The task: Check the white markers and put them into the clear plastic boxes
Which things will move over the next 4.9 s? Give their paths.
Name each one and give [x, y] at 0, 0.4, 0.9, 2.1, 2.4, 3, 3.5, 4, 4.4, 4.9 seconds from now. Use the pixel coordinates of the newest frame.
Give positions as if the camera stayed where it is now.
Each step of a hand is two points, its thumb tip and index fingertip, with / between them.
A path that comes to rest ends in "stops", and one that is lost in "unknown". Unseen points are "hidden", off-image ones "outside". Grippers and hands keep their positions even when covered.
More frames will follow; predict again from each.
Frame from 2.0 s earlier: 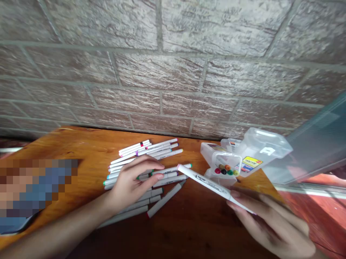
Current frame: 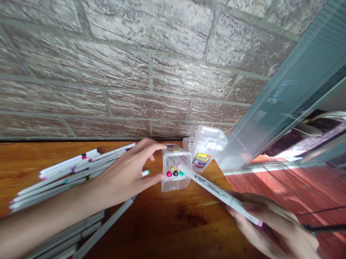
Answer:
white marker with pink ends: [219, 194] [219, 186] [216, 179] [187, 171] [186, 169] [185, 168] stops
left hand: [164, 173]/[168, 149] [167, 171]/[170, 149] [168, 171]/[172, 151] [169, 177]/[173, 156] [169, 176]/[174, 155] [170, 176]/[174, 155] [169, 176]/[173, 155] [169, 176]/[174, 155] [169, 175]/[175, 154] [148, 178]/[160, 151]
right hand: [240, 203]/[241, 209] [236, 198]/[239, 200] [233, 192]/[233, 186] [187, 178]/[189, 176] [186, 176]/[187, 173] [184, 173]/[185, 166] [183, 171]/[184, 164] [185, 170]/[184, 163] [196, 171]/[185, 162] [158, 203]/[159, 216]

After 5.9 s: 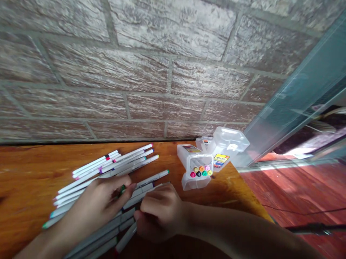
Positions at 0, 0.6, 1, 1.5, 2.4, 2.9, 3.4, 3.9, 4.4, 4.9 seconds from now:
white marker with dark blue ends: [132, 160] [132, 160] [132, 160] [132, 160] [132, 160] [132, 160] [132, 160] [132, 160] [131, 166] [133, 170]
white marker with pale yellow ends: [138, 165] [138, 165] [138, 165] [137, 167] [140, 171] [141, 174] stops
left hand: [134, 187]/[123, 200] [133, 185]/[126, 197] [131, 183]/[125, 195] [122, 175]/[128, 173] [126, 179]/[131, 174] [128, 178]/[133, 176] [130, 178]/[135, 175] [126, 172]/[129, 163] [124, 170]/[128, 165] [124, 171]/[129, 167]

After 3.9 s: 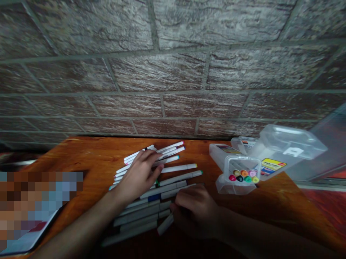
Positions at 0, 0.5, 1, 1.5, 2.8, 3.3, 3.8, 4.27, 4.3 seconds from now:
white marker with dark blue ends: [167, 155] [165, 160] [167, 164] [171, 158] [177, 167] stops
left hand: [162, 164]/[164, 157] [160, 162]/[163, 159] [160, 164]/[163, 161] [161, 161]/[166, 156] [161, 157]/[165, 160] [162, 161]/[164, 161] [154, 158]/[163, 161] [162, 162]/[163, 162] [162, 162]/[164, 163]
right hand: [174, 206]/[185, 217] [174, 207]/[185, 219] [173, 208]/[184, 217] [177, 201]/[186, 212] [193, 166]/[193, 166] [193, 165]/[193, 166] [195, 164]/[193, 166] [193, 165]/[190, 168] [193, 165]/[190, 169]

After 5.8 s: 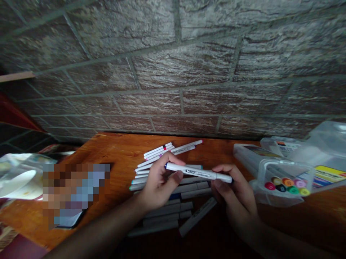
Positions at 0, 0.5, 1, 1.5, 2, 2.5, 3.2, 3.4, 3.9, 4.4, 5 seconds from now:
white marker with dark blue ends: [198, 173] [197, 174] [199, 172] [198, 168] [194, 165] [192, 164] [193, 167] [192, 166] [195, 166] [197, 168] [198, 168]
left hand: [182, 171]/[181, 169] [181, 165]/[181, 169] [180, 162]/[182, 165] [177, 156]/[178, 160] [170, 156]/[176, 156] [163, 152]/[176, 149] [159, 157]/[177, 157] [165, 154]/[176, 157] [176, 157]/[180, 158] [185, 160]/[182, 162] [185, 158]/[185, 162]
right hand: [214, 177]/[212, 173] [214, 174]/[211, 175] [214, 171]/[213, 173] [212, 172]/[211, 172] [221, 167]/[215, 162] [226, 168]/[214, 163] [224, 168]/[216, 163] [220, 168]/[212, 165] [213, 168]/[209, 164] [214, 168]/[209, 169] [215, 165]/[211, 168]

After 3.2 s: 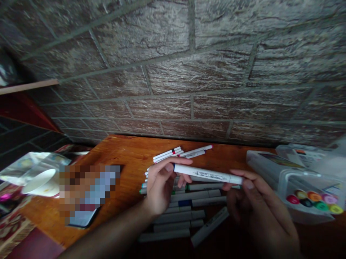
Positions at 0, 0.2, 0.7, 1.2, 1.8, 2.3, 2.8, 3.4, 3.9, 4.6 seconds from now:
left hand: [174, 163]/[192, 163] [178, 160]/[189, 162] [188, 163]/[192, 164] [198, 166]/[194, 167] [199, 164]/[197, 168] [191, 160]/[195, 165] [186, 158]/[194, 164] [182, 157]/[194, 163] [183, 158]/[195, 163] [196, 160]/[196, 163]
right hand: [240, 177]/[230, 170] [237, 177]/[226, 173] [228, 176]/[222, 171] [229, 176]/[222, 176] [230, 173]/[225, 175] [235, 172]/[225, 173] [240, 173]/[225, 172] [243, 174]/[230, 173] [244, 174]/[231, 174] [231, 175]/[226, 172]

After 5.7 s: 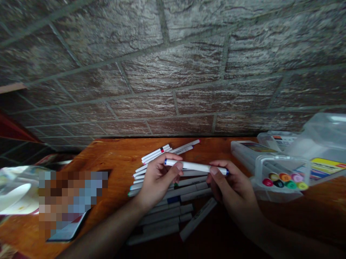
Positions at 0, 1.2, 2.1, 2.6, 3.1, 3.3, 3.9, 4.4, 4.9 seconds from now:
left hand: [185, 163]/[182, 161] [178, 160]/[183, 161] [181, 159]/[182, 161] [172, 159]/[173, 154] [101, 187]/[85, 173] [99, 187]/[84, 173] [100, 187]/[83, 174] [78, 164]/[80, 154] [139, 155]/[143, 151]

